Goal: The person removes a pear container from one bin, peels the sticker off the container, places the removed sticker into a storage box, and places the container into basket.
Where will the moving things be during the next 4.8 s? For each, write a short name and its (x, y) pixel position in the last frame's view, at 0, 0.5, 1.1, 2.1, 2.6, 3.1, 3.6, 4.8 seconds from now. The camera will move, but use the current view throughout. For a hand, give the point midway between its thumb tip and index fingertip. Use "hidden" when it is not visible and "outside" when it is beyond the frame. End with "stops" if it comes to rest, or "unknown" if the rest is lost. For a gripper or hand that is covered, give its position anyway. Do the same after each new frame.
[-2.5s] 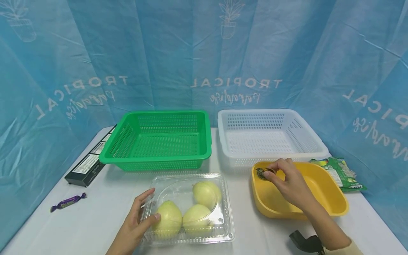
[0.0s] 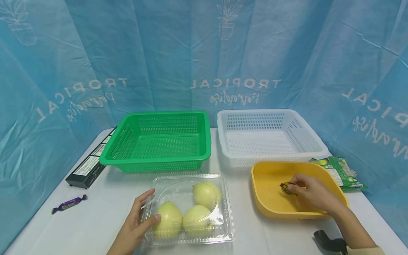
right hand: (281, 187) (281, 188) (279, 189) (278, 184) (278, 184) (279, 180) (282, 177) (291, 164)

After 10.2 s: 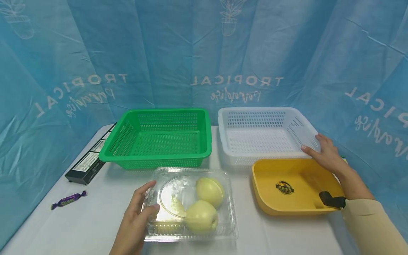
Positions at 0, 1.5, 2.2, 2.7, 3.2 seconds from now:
clear plastic container of pears: (191, 204) (232, 144) (246, 129) (252, 122) (258, 125)
left hand: (154, 191) (190, 133) (210, 116) (219, 111) (230, 111)

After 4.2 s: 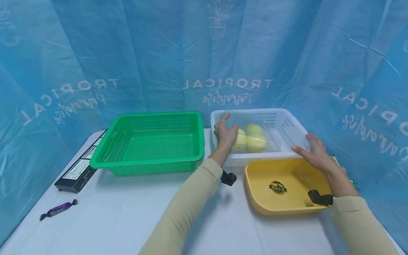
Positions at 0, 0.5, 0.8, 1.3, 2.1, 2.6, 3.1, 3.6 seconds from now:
left hand: (228, 120) (230, 125) (231, 128) (230, 131) (231, 129) (233, 131) (232, 135) (228, 136)

